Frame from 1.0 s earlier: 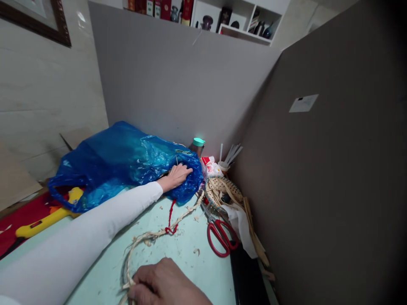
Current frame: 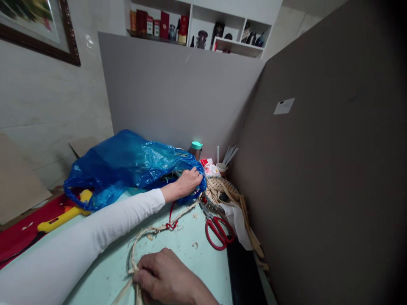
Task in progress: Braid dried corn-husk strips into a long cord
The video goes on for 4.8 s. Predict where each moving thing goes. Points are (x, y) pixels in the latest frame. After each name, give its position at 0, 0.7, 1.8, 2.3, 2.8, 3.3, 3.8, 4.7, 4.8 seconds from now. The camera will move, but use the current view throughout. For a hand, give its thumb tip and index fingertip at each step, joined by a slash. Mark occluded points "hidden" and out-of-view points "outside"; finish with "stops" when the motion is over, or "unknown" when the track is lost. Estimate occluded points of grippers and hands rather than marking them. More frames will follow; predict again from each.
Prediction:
braided corn-husk cord: (155, 230) (151, 231) (162, 229) (158, 237) (132, 261) stops
wide dried corn husk: hidden (140, 206) (141, 223) (154, 219) (159, 222) (162, 213) (149, 245) (153, 238) (154, 236)
left hand: (197, 178)/(198, 180) (164, 187)/(167, 183) (165, 217)/(165, 212) (167, 221)/(160, 228) (168, 226)/(163, 232) (153, 200)/(152, 198) (168, 222)/(166, 207) (170, 220)/(169, 216) (170, 219)/(171, 218)
right hand: (141, 277)/(150, 291) (145, 258)/(150, 280) (169, 233)/(170, 247) (166, 234)/(169, 233) (170, 227)/(168, 224) (191, 215)/(192, 216) (164, 232)/(167, 237) (172, 226)/(174, 231) (173, 226)/(175, 231)

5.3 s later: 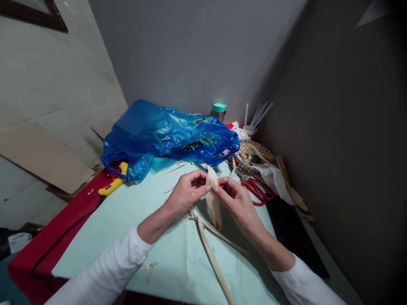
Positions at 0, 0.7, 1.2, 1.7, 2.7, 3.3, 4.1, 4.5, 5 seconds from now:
braided corn-husk cord: (195, 215) (195, 215) (195, 215) (195, 215) (191, 195) (183, 199) (168, 231) (154, 253) (155, 259)
wide dried corn husk: (213, 195) (213, 197) (220, 178) (290, 167) (289, 187) stops
narrow corn-husk strip: hidden hidden (205, 189) (170, 175) (157, 230) (154, 239) (126, 302) outside outside
left hand: (216, 186)/(214, 184) (210, 187)/(208, 193) (202, 179)/(204, 180) (178, 162)/(176, 162) (198, 214)/(196, 215) (192, 227)/(193, 216) (169, 234)/(171, 241) (171, 256)/(176, 238) (174, 260)/(172, 266)
right hand: (214, 186)/(213, 188) (212, 187)/(212, 190) (226, 185)/(222, 186) (295, 172)/(299, 167) (194, 212)/(199, 220) (192, 215)/(191, 223) (185, 227)/(189, 230) (178, 243)/(181, 247) (174, 258)/(180, 258)

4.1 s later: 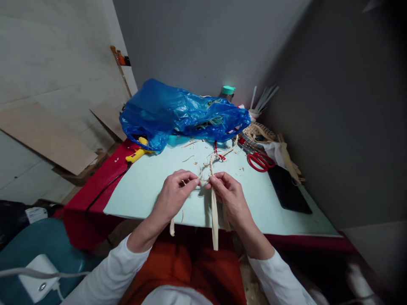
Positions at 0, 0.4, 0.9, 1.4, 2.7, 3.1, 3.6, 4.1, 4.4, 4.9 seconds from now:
braided corn-husk cord: (212, 163) (207, 172) (205, 178) (208, 178) (213, 184) (213, 186) (216, 189) (210, 188) (207, 186) (208, 185)
narrow corn-husk strip: (174, 220) (170, 231) (172, 232) hidden (181, 234) (190, 235) (190, 238) (185, 236) (197, 216) (201, 215)
left hand: (199, 180)/(200, 186) (203, 194)/(203, 185) (202, 200)/(200, 204) (198, 198)/(196, 207) (218, 201)/(215, 206) (214, 205)/(210, 206) (219, 205)/(215, 209) (212, 205)/(211, 203) (207, 207)/(207, 201) (202, 205)/(206, 212)
right hand: (211, 175)/(212, 181) (208, 185)/(207, 191) (204, 196)/(206, 199) (203, 196)/(208, 202) (212, 198)/(210, 205) (216, 203)/(212, 200) (216, 224)/(207, 222) (212, 202)/(207, 200) (206, 200)/(204, 208) (207, 200)/(206, 214)

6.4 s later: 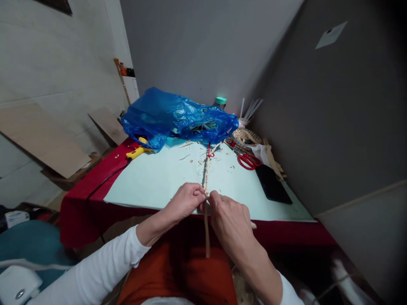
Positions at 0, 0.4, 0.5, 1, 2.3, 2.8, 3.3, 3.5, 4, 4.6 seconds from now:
left hand: (206, 199)/(206, 201) (209, 194)/(206, 197) (207, 194)/(205, 196) (205, 200)/(205, 198) (215, 197)/(212, 201) (212, 199)/(211, 205) (213, 199)/(211, 202) (211, 198)/(210, 200) (209, 202)/(208, 200) (206, 210)/(208, 215)
right hand: (218, 204)/(212, 205) (206, 207)/(199, 202) (206, 208)/(200, 208) (203, 190)/(204, 205) (210, 197)/(205, 206) (217, 205)/(220, 211) (212, 212)/(205, 213) (217, 208)/(214, 210) (207, 196)/(207, 209) (209, 200)/(204, 206)

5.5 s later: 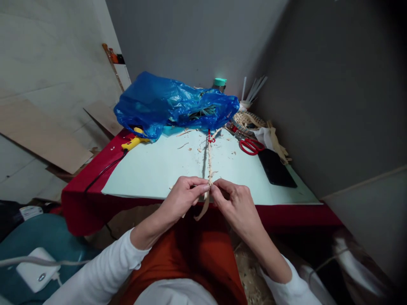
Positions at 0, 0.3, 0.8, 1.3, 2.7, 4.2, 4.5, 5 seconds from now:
braided corn-husk cord: (210, 158) (210, 160) (211, 160) (209, 161) (211, 161) (212, 152) (212, 146) (204, 133)
narrow corn-husk strip: (209, 191) (209, 192) (212, 190) (207, 189) (212, 193) (210, 185) (212, 170) (206, 155)
left hand: (214, 187)/(215, 192) (214, 188)/(214, 191) (214, 189)/(217, 192) (212, 190)/(216, 191) (211, 190)/(215, 192) (213, 172)/(215, 181) (213, 157)/(214, 166) (206, 142)/(210, 144)
right hand: (213, 187)/(219, 202) (215, 187)/(222, 202) (215, 201)/(208, 204) (218, 200)/(216, 196) (213, 191)/(209, 205) (220, 194)/(213, 190) (246, 156)/(242, 153) (248, 142)/(246, 142)

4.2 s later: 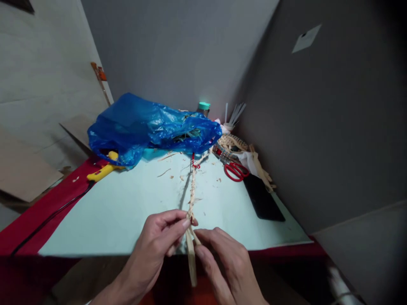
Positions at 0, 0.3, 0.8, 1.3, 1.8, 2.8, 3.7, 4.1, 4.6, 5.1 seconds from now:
braided corn-husk cord: (193, 188) (192, 182) (184, 166) (171, 163) (174, 165) (173, 162) (178, 165) (176, 166) (180, 167) (175, 166)
narrow corn-husk strip: (189, 234) (191, 213) (185, 193) (176, 188) (178, 190) (179, 190) (185, 191) (185, 195) (186, 198) (185, 199)
red-handled scissors: (231, 167) (231, 167) (227, 163) (234, 154) (201, 175) (198, 177) (205, 173) (196, 182) (197, 183) (196, 187)
left hand: (193, 218)/(196, 227) (192, 197)/(195, 205) (185, 178)/(191, 178) (176, 171)/(180, 169) (177, 173)/(176, 165) (174, 172)/(175, 164) (179, 173)/(181, 169) (179, 177)/(179, 175) (184, 182)/(183, 177) (183, 180)/(184, 180)
right hand: (201, 247)/(193, 241) (231, 188)/(227, 182) (234, 167)/(231, 166) (234, 162)/(237, 153) (200, 189)/(198, 172) (199, 187)/(196, 176) (205, 179)/(201, 173) (193, 191)/(192, 177) (203, 191)/(194, 177) (201, 191)/(195, 187)

